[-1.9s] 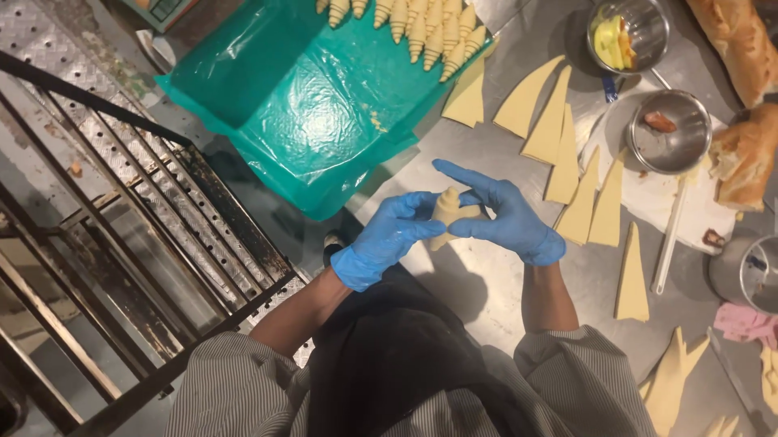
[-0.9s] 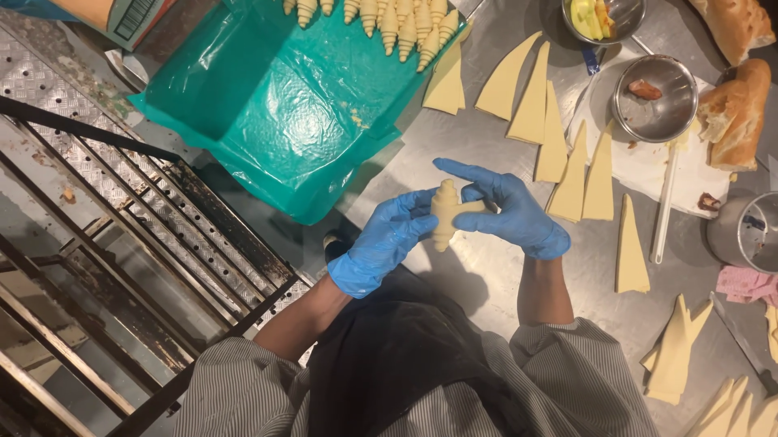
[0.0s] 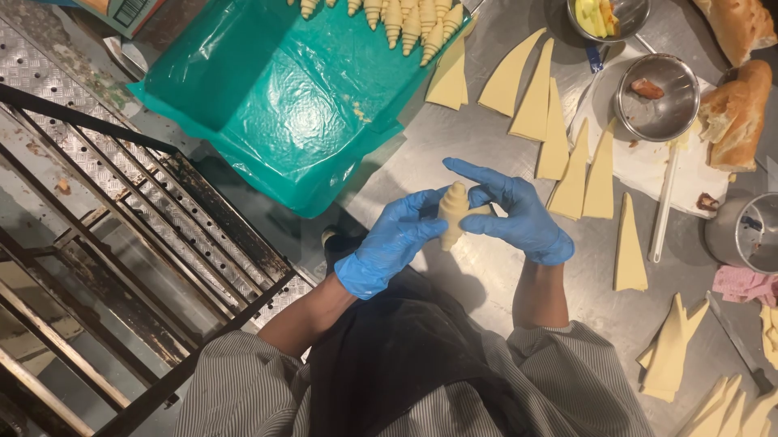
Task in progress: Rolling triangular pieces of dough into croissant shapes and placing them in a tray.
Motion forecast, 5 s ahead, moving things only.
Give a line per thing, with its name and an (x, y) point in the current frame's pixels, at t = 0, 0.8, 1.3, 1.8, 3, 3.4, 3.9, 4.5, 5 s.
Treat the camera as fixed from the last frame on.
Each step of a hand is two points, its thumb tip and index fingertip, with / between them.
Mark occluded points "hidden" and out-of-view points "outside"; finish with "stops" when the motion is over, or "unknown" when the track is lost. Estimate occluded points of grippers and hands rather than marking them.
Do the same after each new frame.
rolled dough croissant: (453, 214) (457, 214) (460, 219) (457, 221) (458, 213) (458, 216) (457, 213) (426, 193) (350, 103)
left hand: (437, 223)/(448, 195) (440, 223)/(449, 198) (445, 226)/(453, 201) (447, 229)/(456, 203) (450, 229)/(457, 197) (448, 226)/(456, 200) (447, 227)/(455, 199) (402, 202)/(415, 176) (296, 127)/(299, 115)
right hand: (460, 229)/(451, 163) (464, 228)/(458, 165) (469, 229)/(464, 164) (467, 229)/(463, 167) (469, 230)/(473, 155) (472, 226)/(478, 155) (471, 226)/(477, 156) (432, 202)/(424, 135) (335, 97)/(331, 99)

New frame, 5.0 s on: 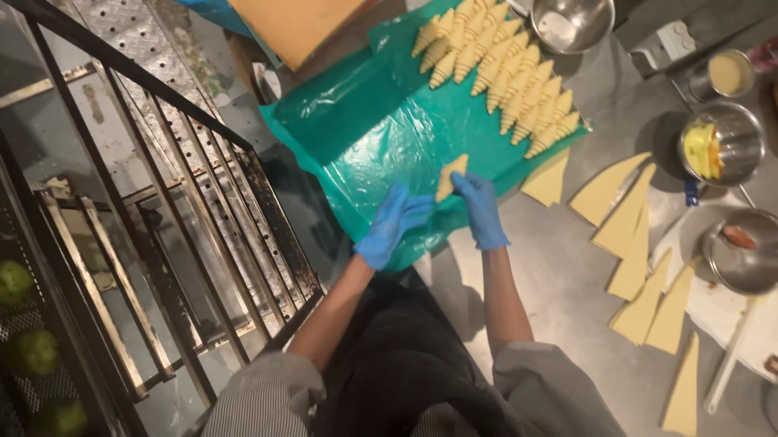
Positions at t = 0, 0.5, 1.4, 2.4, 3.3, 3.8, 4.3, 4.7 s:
rolled dough croissant: (451, 177) (451, 51) (449, 47) (424, 88) stops
pale yellow croissant dough piece: (546, 181) (546, 181) (546, 181) (546, 181) (511, 175) (504, 230) (437, 309) (441, 299)
left hand: (409, 191)/(410, 178) (341, 211)/(346, 201) (337, 194)/(339, 185) (349, 201)/(352, 192) (433, 279)/(441, 287) (445, 289)/(454, 280) (435, 325)/(447, 308) (429, 315)/(437, 313)
right hand: (454, 178)/(445, 176) (433, 52)/(441, 70) (444, 37)/(465, 48) (441, 85)/(448, 94) (531, 184)/(534, 182) (520, 262)/(519, 259) (467, 306)/(444, 298) (480, 279)/(466, 270)

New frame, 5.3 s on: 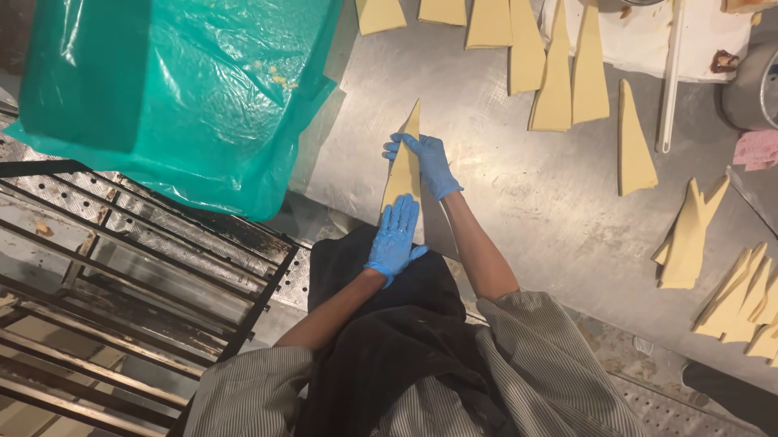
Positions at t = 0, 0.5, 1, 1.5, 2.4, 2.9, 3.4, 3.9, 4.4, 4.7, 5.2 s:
pale yellow croissant dough piece: (404, 170) (413, 147) (417, 125) (459, 123) (465, 99) (470, 87) (471, 82) (474, 76) (495, 112) (507, 92) (493, 114)
left hand: (427, 247)/(415, 202) (432, 247)/(417, 201) (438, 241)/(422, 193) (458, 235)/(450, 193) (458, 210)/(438, 155) (453, 229)/(459, 173) (468, 178)/(467, 149) (490, 139)/(492, 129) (474, 145)/(477, 135) (479, 150)/(481, 144) (471, 167)/(473, 168)
right hand: (404, 135)/(394, 136) (426, 45)/(413, 51) outside outside (453, 191)/(478, 159) unknown

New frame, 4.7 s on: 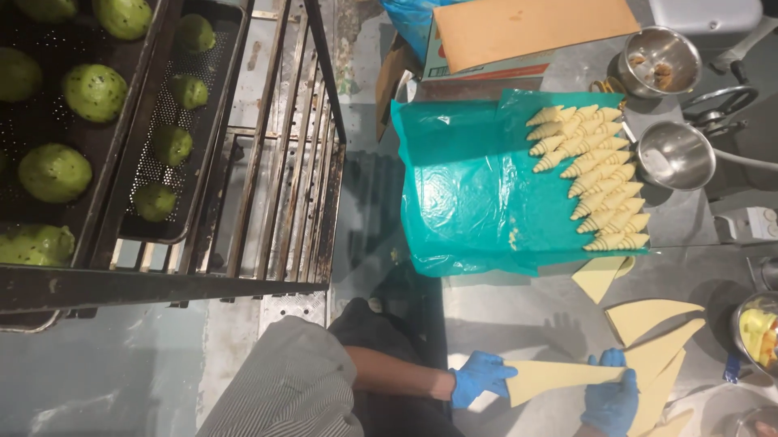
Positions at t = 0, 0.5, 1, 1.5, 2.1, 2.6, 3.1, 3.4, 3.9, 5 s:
pale yellow croissant dough piece: (550, 376) (523, 378) (514, 364) (481, 315) (488, 309) (492, 299) (488, 305) (489, 301) (500, 302) (503, 301)
left hand: (513, 371)/(515, 372) (482, 381)/(480, 384) (466, 371)/(456, 371) (415, 328)/(433, 314) (422, 312)/(440, 307) (406, 322)/(439, 309) (401, 320)/(441, 313) (408, 321)/(446, 312) (417, 316)/(455, 308) (419, 323)/(457, 311)
right hand: (631, 373)/(619, 354) (618, 358)/(607, 344) (627, 351)/(644, 349) (433, 338)/(462, 333) (420, 336)/(451, 333) (417, 319)/(450, 316) (413, 315)/(449, 318) (417, 313)/(451, 314) (421, 309)/(457, 313) (427, 313)/(460, 313)

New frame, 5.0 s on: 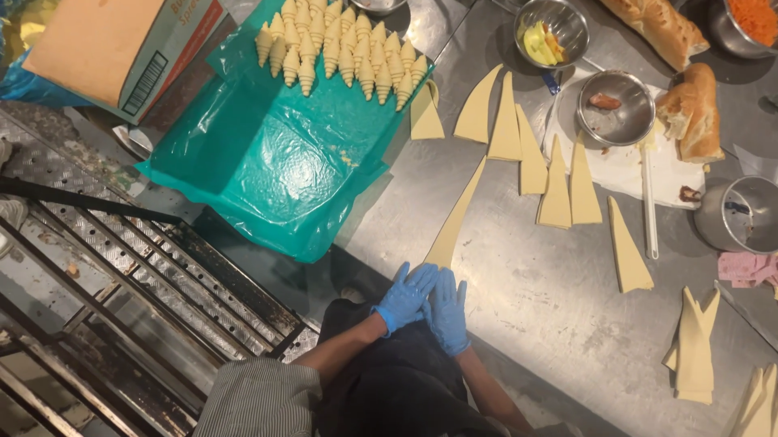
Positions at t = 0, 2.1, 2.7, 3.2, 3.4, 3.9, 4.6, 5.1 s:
pale yellow croissant dough piece: (451, 231) (476, 230) (475, 221) (479, 228) (455, 233) (446, 239) (419, 320) (409, 403)
left hand: (426, 314)/(436, 275) (464, 268)/(467, 257) (465, 259)/(470, 251) (469, 268)/(472, 254) (460, 263)/(458, 265) (438, 243)/(439, 232) (417, 331)/(411, 306) (408, 413)/(397, 386)
right hand: (422, 302)/(439, 274) (465, 269)/(470, 263) (469, 263)/(472, 250) (465, 276)/(464, 267) (451, 274)/(460, 255) (453, 252)/(463, 207) (422, 323)/(389, 297) (417, 409)/(357, 395)

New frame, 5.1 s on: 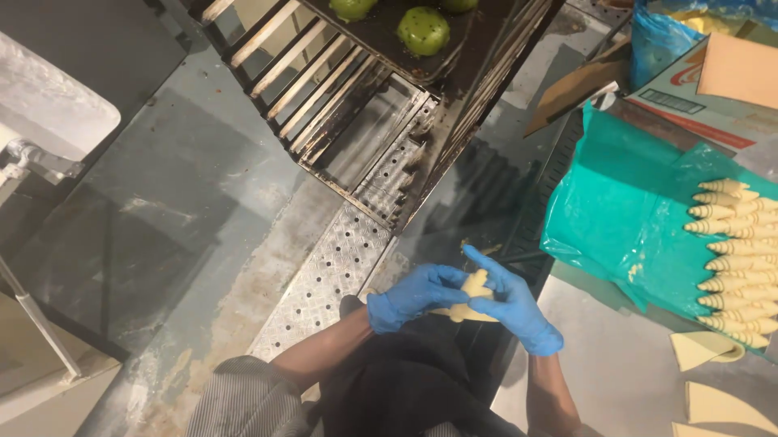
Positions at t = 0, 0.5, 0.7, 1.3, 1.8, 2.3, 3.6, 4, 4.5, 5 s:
pale yellow croissant dough piece: (470, 300) (449, 284) (442, 279) (417, 246) (369, 206) (393, 229) (552, 322) (579, 335) (592, 358) (577, 381)
left hand: (463, 299)/(476, 288) (439, 287)/(451, 274) (432, 279)/(445, 263) (410, 249)/(424, 233) (358, 215)/(368, 192) (388, 235)/(399, 215) (532, 313)/(545, 316) (559, 324)/(569, 332) (575, 350)/(589, 356) (560, 373)/(579, 381)
right hand: (473, 307)/(471, 252) (449, 298)/(441, 240) (445, 289)/(435, 237) (418, 258)/(410, 205) (374, 215)/(360, 159) (399, 239)/(404, 180) (563, 327)/(600, 306) (588, 342)/(632, 329) (599, 370)/(649, 358) (581, 398)/(627, 382)

